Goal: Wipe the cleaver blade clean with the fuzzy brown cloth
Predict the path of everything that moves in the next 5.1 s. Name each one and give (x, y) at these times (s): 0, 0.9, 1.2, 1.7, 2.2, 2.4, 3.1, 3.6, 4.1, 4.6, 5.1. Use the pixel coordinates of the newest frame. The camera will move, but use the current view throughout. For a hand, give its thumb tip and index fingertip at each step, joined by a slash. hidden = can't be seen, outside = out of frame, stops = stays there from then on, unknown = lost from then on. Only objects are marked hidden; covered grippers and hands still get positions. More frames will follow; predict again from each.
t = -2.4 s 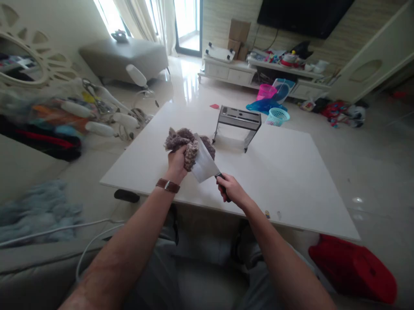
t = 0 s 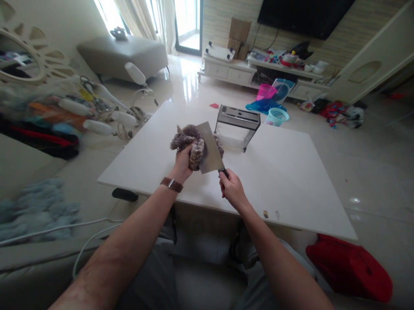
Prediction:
steel cleaver with black handle: (211, 152) (207, 157) (216, 153) (215, 153) (214, 157) (216, 156) (221, 146) (218, 148) (221, 142) (227, 135) (214, 152)
fuzzy brown cloth: hidden (190, 145) (204, 151) (199, 149) (201, 151) (203, 152) (207, 156) (198, 149) (210, 157) (196, 145) (195, 146)
right hand: (219, 172)/(221, 179) (214, 175)/(216, 182) (219, 171)/(220, 178) (219, 171)/(221, 177) (218, 174)/(220, 179) (218, 174)/(219, 180) (224, 168)/(224, 176) (222, 169)/(222, 176) (225, 166)/(226, 174) (229, 168)/(234, 168) (213, 183)/(216, 185)

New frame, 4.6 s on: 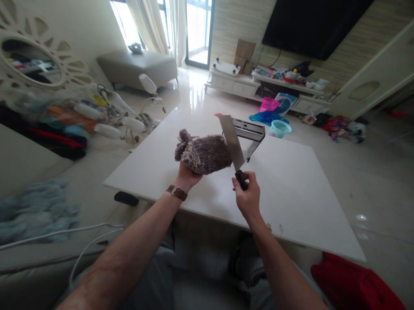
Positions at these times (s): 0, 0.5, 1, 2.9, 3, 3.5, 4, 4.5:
steel cleaver with black handle: (233, 146) (219, 161) (216, 158) (214, 159) (219, 157) (215, 163) (220, 157) (218, 159)
fuzzy brown cloth: (202, 153) (202, 154) (193, 150) (186, 148) (195, 152) (198, 155) (201, 156) (202, 156)
left hand: (194, 145)/(202, 141) (207, 152)/(204, 150) (198, 146)/(198, 146) (189, 142)/(193, 142) (201, 147)/(204, 148) (201, 149)/(200, 149) (212, 155)/(209, 153) (207, 152)/(203, 151)
right hand: (234, 178)/(238, 178) (217, 192)/(220, 194) (214, 191)/(219, 193) (214, 191)/(220, 197) (215, 189)/(219, 194) (212, 193)/(216, 197) (214, 190)/(217, 192) (213, 190)/(216, 194)

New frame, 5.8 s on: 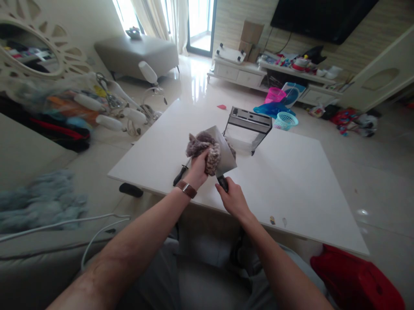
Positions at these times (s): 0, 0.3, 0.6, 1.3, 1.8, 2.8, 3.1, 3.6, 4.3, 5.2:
steel cleaver with black handle: (223, 154) (226, 152) (229, 147) (231, 147) (219, 154) (224, 151) (216, 162) (216, 159) (226, 151) (232, 144)
fuzzy brown cloth: (206, 151) (211, 152) (223, 164) (226, 165) (221, 160) (211, 151) (195, 144) (196, 143) (208, 149) (224, 161)
left hand: (213, 146)/(211, 147) (219, 149)/(213, 147) (230, 161)/(224, 156) (234, 165)/(226, 158) unknown
right hand: (217, 185)/(220, 188) (219, 183)/(222, 186) (223, 184)/(223, 180) (224, 184)/(223, 180) (221, 184)/(226, 191) (228, 176)/(229, 182) (228, 180)/(228, 190) (229, 177)/(228, 187) (234, 170)/(231, 179) (236, 167)/(234, 178)

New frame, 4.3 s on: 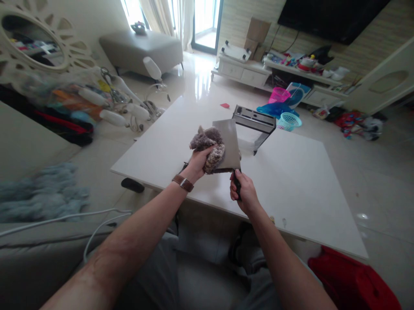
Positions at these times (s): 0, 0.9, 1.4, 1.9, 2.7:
steel cleaver with black handle: (228, 149) (235, 143) stops
fuzzy brown cloth: (210, 147) (226, 160) (214, 150) (226, 162) (224, 160)
left hand: (219, 146)/(217, 145) (233, 157)/(229, 156) (222, 149)/(217, 146) (233, 159)/(227, 155) (233, 158)/(226, 154)

